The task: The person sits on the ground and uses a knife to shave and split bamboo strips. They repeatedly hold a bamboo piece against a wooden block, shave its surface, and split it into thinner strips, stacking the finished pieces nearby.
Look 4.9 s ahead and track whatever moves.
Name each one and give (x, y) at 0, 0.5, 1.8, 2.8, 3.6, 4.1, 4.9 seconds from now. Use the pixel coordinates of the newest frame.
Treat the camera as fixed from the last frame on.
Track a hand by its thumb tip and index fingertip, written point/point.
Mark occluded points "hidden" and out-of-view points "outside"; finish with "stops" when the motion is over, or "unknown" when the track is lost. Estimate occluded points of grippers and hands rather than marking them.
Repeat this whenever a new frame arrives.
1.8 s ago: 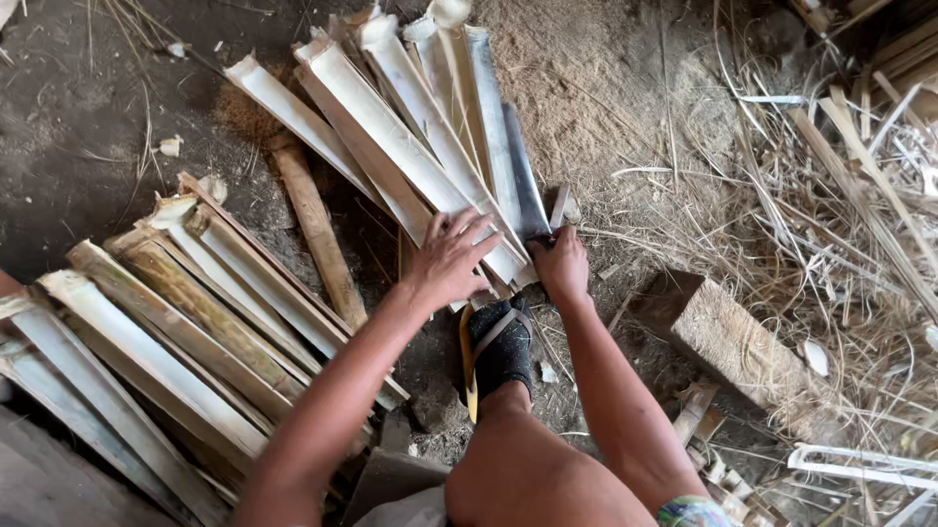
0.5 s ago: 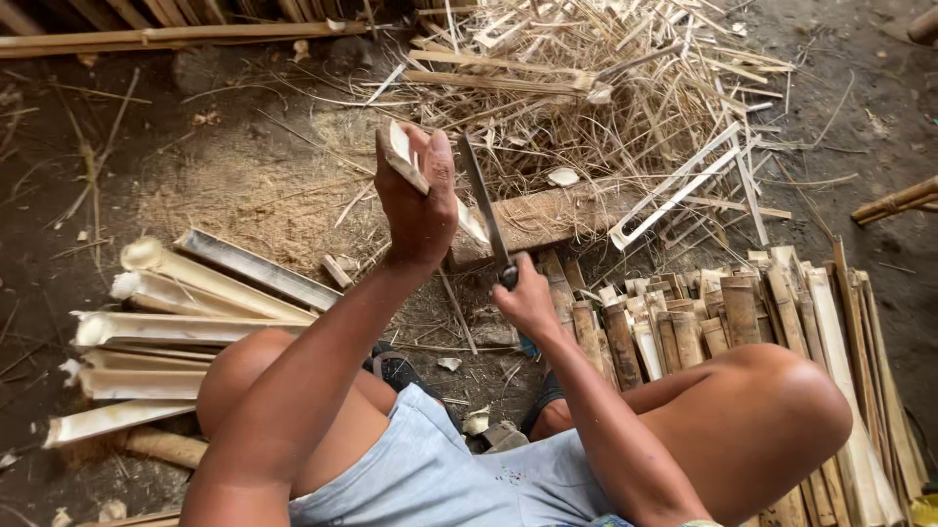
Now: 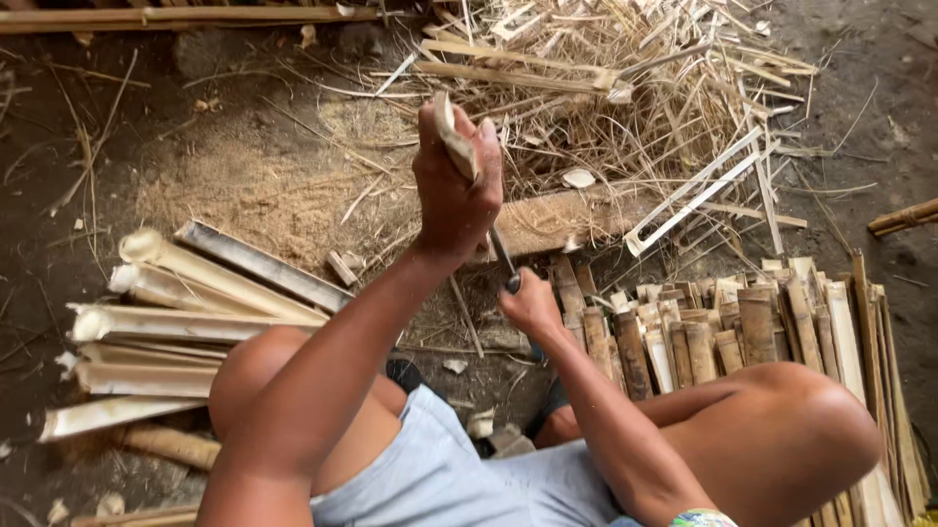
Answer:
machete with blue-tipped handle: (503, 256) (503, 261) outside (527, 120) (520, 142) (539, 131) (532, 140)
split bamboo piece: (465, 168) (476, 162) (486, 133) (486, 183) (489, 178) (499, 171) (508, 177)
left hand: (483, 125)/(469, 116) (503, 131)/(479, 126) (509, 157)/(480, 127) (505, 204)/(491, 170) (503, 201)/(487, 167) (508, 197)/(490, 168) (509, 195)/(491, 179)
right hand: (505, 282)/(517, 280) (501, 298)/(515, 297) (499, 86)/(496, 55) (519, 230)/(522, 211) (516, 236)/(521, 221) (528, 232)/(557, 205) (540, 236)/(574, 225)

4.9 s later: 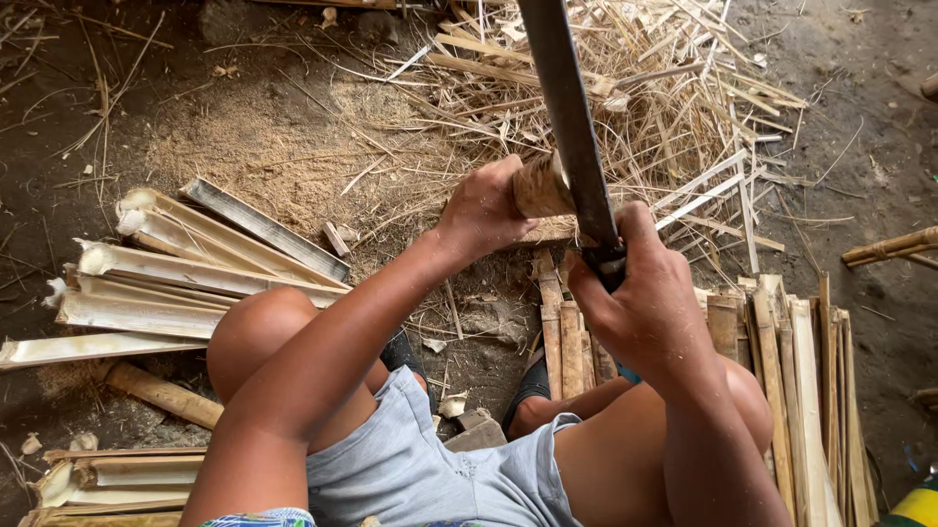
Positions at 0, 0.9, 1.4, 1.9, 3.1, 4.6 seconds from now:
machete with blue-tipped handle: (579, 161) (569, 151) (543, 212) (499, 204) (490, 215) (499, 208)
split bamboo piece: (538, 193) (533, 205) (550, 221) (563, 154) (607, 116) (456, 131)
left hand: (535, 210)/(522, 193) (489, 128)/(465, 136) (515, 96)/(480, 116) (504, 120)/(464, 140) (516, 121)/(501, 138) (465, 88)/(465, 103)
right hand: (574, 252)/(606, 245) (583, 251)/(614, 245) (572, 266)/(576, 232) (532, 261)/(540, 234) (515, 268)/(518, 256) (490, 259)/(501, 254)

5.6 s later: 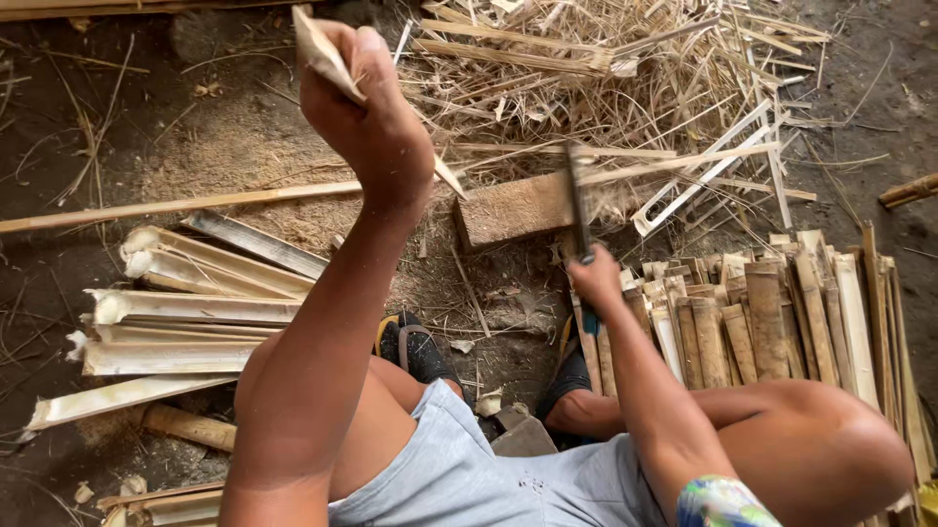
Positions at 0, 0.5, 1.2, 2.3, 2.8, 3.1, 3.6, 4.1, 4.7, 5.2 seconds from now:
machete with blue-tipped handle: (579, 220) (515, 252) (483, 213) (445, 180) (494, 216) (489, 232) (513, 220) (470, 179) (478, 200) (511, 215)
split bamboo piece: (396, 124) (457, 171) (440, 174) (465, 181) (434, 168) (431, 162) (437, 162) (468, 180) (441, 166) (449, 182)
left hand: (360, 39)/(372, 55) (416, 118)/(421, 99) (401, 162)/(382, 158) (421, 144)/(413, 163) (376, 119)/(374, 130) (368, 102)/(377, 113) (390, 106)/(394, 133) (448, 149)/(435, 179) (375, 101)/(377, 136) (424, 133)/(398, 174)
right hand: (568, 263)/(579, 256) (523, 308)/(533, 295) (493, 281)/(511, 264) (479, 298)/(492, 288) (495, 269)/(505, 261) (491, 272)/(503, 265) (522, 277)/(535, 270) (504, 296)/(520, 289) (495, 271)/(510, 259) (530, 278)/(539, 270)

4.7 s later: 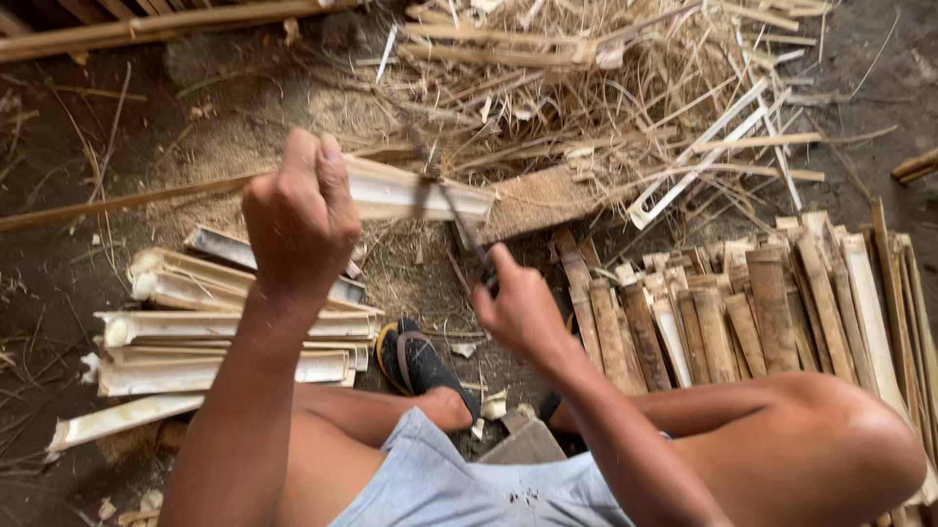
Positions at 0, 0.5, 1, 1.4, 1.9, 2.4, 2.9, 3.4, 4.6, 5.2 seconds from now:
machete with blue-tipped handle: (457, 217) (495, 227) (467, 219) (515, 226) (472, 190) (478, 207) (479, 196) (497, 179) (513, 242) (512, 250)
split bamboo piece: (403, 195) (411, 212) (417, 224) (407, 201) (436, 178) (436, 180) (436, 167) (444, 151) (477, 305) (416, 173)
left hand: (325, 137)/(334, 170) (377, 166)/(358, 207) (382, 185)/(361, 212) (362, 155)/(345, 191) (455, 169)/(419, 155) (420, 136)/(389, 141) (423, 102)/(388, 103) (477, 104)/(426, 96) (482, 253)/(479, 242) (381, 120)/(378, 106)
right hand: (479, 288)/(495, 275) (520, 290)/(529, 281) (513, 309)/(519, 295) (534, 291)/(544, 273) (504, 313)/(517, 306) (494, 288)/(504, 282) (497, 279)/(506, 272) (494, 275)/(506, 264) (513, 302)/(523, 290) (511, 309)/(524, 291)

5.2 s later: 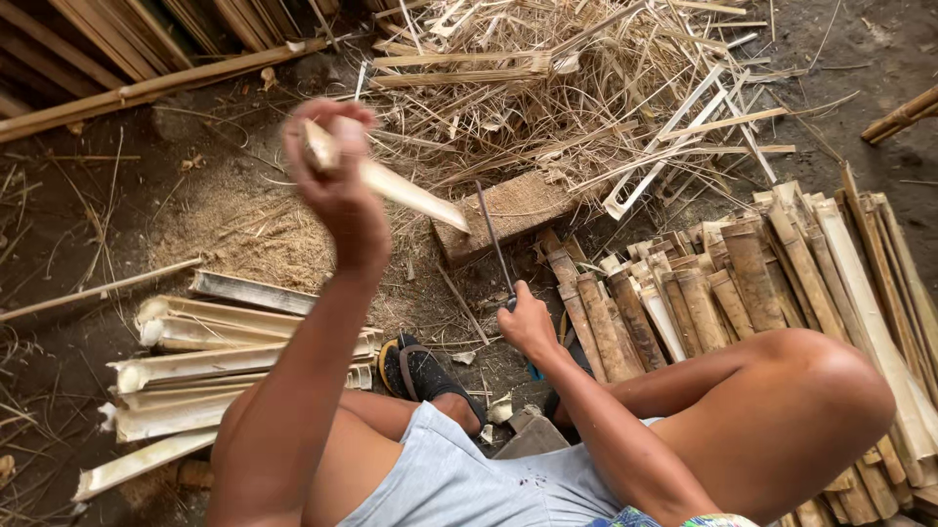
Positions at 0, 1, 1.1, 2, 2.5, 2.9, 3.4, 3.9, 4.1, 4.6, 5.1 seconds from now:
machete with blue-tipped handle: (497, 252) (479, 240) (486, 258) (494, 229) (509, 240) (476, 250) (449, 190) (464, 179) (478, 227) (497, 220) (806, 203)
split bamboo piece: (388, 183) (371, 200) (373, 213) (392, 196) (396, 197) (382, 190) (401, 169) (395, 164) (396, 164) (381, 142) (619, 177)
left hand: (351, 138)/(346, 126) (252, 147)/(302, 153) (234, 168)/(303, 169) (287, 136)/(341, 165) (274, 130)/(332, 155) (272, 133)/(328, 149) (407, 129)/(372, 136) (417, 132)/(383, 126) (388, 109)/(357, 107) (395, 125)/(388, 132) (633, 176)/(632, 192)
right hand: (502, 308)/(513, 289) (495, 300)/(506, 287) (493, 304)/(509, 287) (510, 292)/(518, 283) (524, 290)/(533, 272) (484, 288)/(491, 273) (487, 302)/(502, 295) (484, 291)/(497, 285) (479, 284)/(490, 271) (531, 274)/(530, 261) (805, 311)/(814, 290)

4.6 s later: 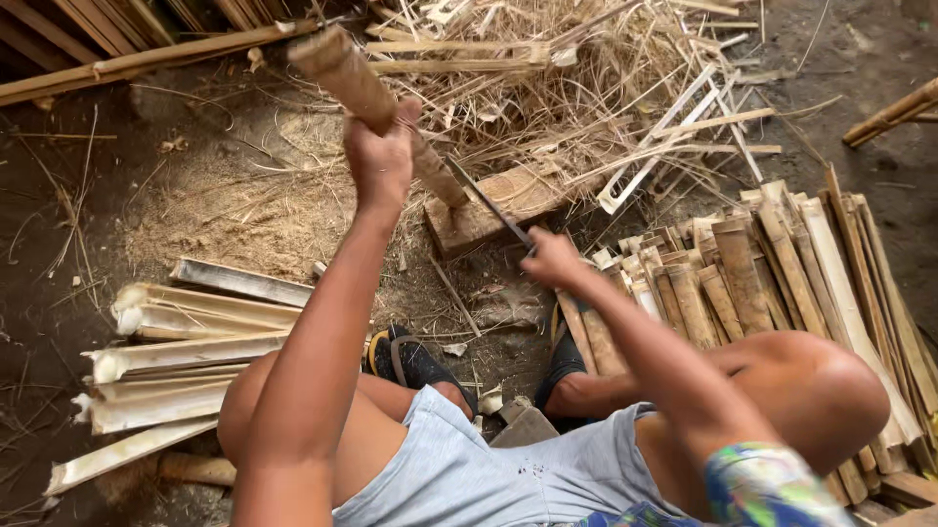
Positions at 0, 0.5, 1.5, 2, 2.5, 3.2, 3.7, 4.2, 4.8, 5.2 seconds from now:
machete with blue-tipped handle: (494, 209) (792, 198) (467, 212) (300, 369) (352, 285) (440, 262) (462, 269) (494, 195) (466, 232) (471, 234)
split bamboo piece: (388, 124) (619, 168) hidden hidden hidden hidden hidden hidden hidden hidden
split bamboo piece: (208, 353) (208, 353) (208, 353) (174, 425) (151, 424) (257, 306) (298, 301) (413, 323) (464, 339) (457, 323)
left hand: (403, 108)/(395, 114) (633, 168)/(631, 183) (365, 212)/(370, 215) (272, 402)/(282, 383) (251, 343)/(240, 336) (332, 156)/(339, 167) (367, 147)/(384, 162) (469, 262)/(445, 240) (484, 292)/(469, 252) (485, 281)/(464, 250)
right hand: (527, 263)/(525, 251) (789, 298)/(795, 280) (532, 258)/(539, 242) (352, 418)/(362, 404) (385, 367)/(396, 356) (466, 320)/(477, 310) (459, 312)/(469, 305) (504, 321)/(510, 277) (506, 387)/(501, 345) (505, 375)/(502, 337)

